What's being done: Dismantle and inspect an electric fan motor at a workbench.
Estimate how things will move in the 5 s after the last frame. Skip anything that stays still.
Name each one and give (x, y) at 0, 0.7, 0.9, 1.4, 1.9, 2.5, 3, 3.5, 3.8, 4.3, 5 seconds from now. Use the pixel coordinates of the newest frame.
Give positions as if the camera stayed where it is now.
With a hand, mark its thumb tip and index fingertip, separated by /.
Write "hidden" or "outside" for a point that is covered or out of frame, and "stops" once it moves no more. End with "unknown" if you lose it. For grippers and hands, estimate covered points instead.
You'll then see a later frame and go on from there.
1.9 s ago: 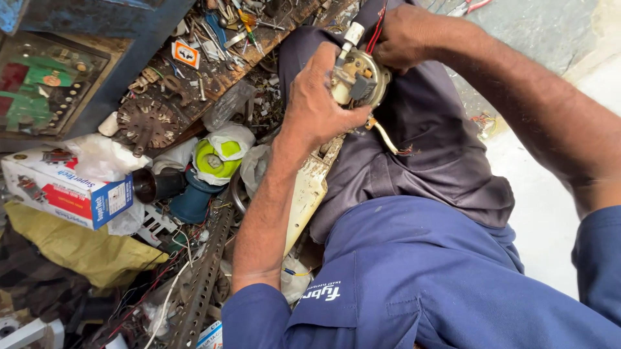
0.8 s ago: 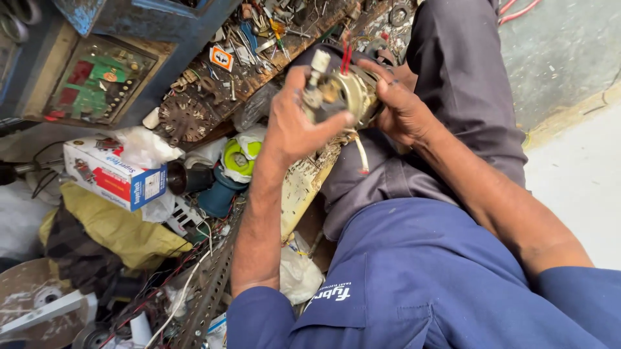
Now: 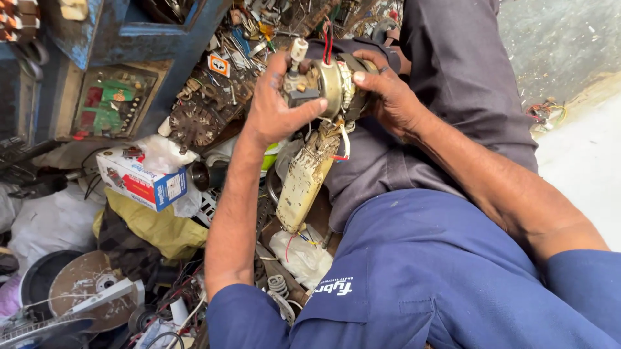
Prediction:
metal motor end cover with gearbox: (318, 87) (323, 84) (325, 86) (314, 87) (273, 79) (301, 82) (309, 83) (322, 102) (318, 111) (308, 103) (314, 51)
fan motor body with red wires and cream mounting arm: (355, 87) (359, 87) (358, 86) (355, 88) (353, 90) (351, 87) (351, 86) (370, 109) (369, 112) (366, 109) (370, 100)
left hand: (324, 103)/(305, 69) (331, 99)/(309, 69) (333, 103)/(310, 65) (317, 111)/(308, 63) (271, 97)/(271, 50) (300, 101)/(301, 57) (313, 100)/(304, 61) (322, 128)/(312, 87) (314, 128)/(314, 88) (284, 119)/(289, 86) (306, 57)/(299, 37)
right hand: (360, 76)/(355, 55) (364, 79)/(358, 56) (364, 80)/(359, 57) (357, 82)/(358, 58) (358, 82)/(360, 60) (354, 79)/(358, 57) (353, 80)/(360, 58) (379, 109)/(371, 78) (384, 124)/(388, 83) (358, 81)/(358, 73) (382, 37)/(379, 31)

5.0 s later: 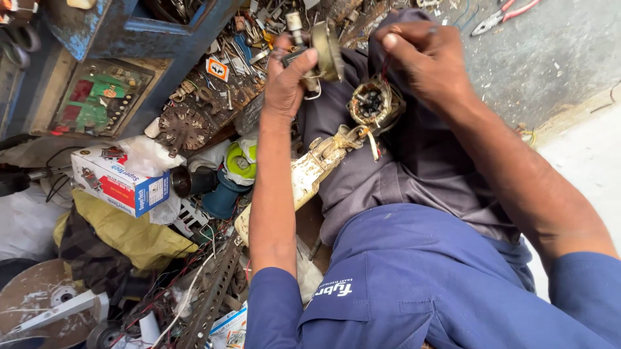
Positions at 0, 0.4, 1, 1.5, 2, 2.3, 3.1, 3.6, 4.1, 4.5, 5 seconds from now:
metal motor end cover with gearbox: (320, 54) (285, 11) outside stops
fan motor body with red wires and cream mounting arm: (374, 105) (375, 101) (390, 101) (383, 104) (379, 103) (383, 98) (371, 106) (371, 108) (378, 109) (375, 110) (377, 102)
left hand: (313, 59)/(305, 40) (299, 23)/outside (408, 55)/(403, 60) (403, 59)/(401, 51) (397, 56)/(391, 53) (395, 52)/(395, 42) (392, 59)/(385, 63) (390, 59)/(384, 62) (393, 63)/(384, 73) (391, 58)/(382, 64) (392, 55)/(379, 69)
right hand: (390, 45)/(385, 40) (418, 40)/(425, 33) (427, 25)/(435, 7) (424, 37)/(435, 51) (414, 57)/(422, 50) (428, 17)/(437, 35) (411, 48)/(411, 27) (415, 40)/(423, 31) (420, 31)/(427, 26) (427, 48)/(409, 28) (413, 21)/(432, 28)

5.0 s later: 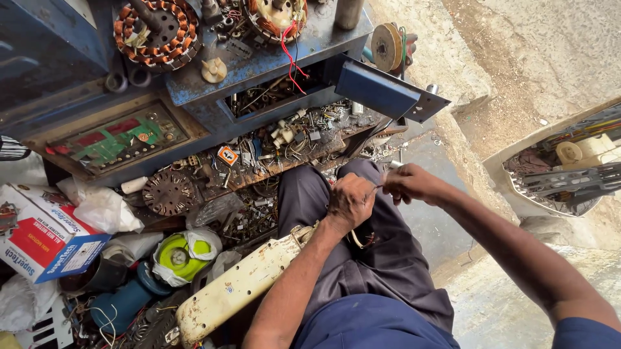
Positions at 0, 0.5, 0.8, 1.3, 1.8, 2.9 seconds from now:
fan motor body with red wires and cream mounting arm: (353, 221) (353, 220) (356, 218) (353, 220) (353, 221) (341, 226)
right hand: (381, 179)/(388, 187) (386, 186)/(387, 185) (388, 182)/(397, 167) (383, 180)/(384, 176) (387, 182)/(381, 174) (300, 140)/(286, 133)

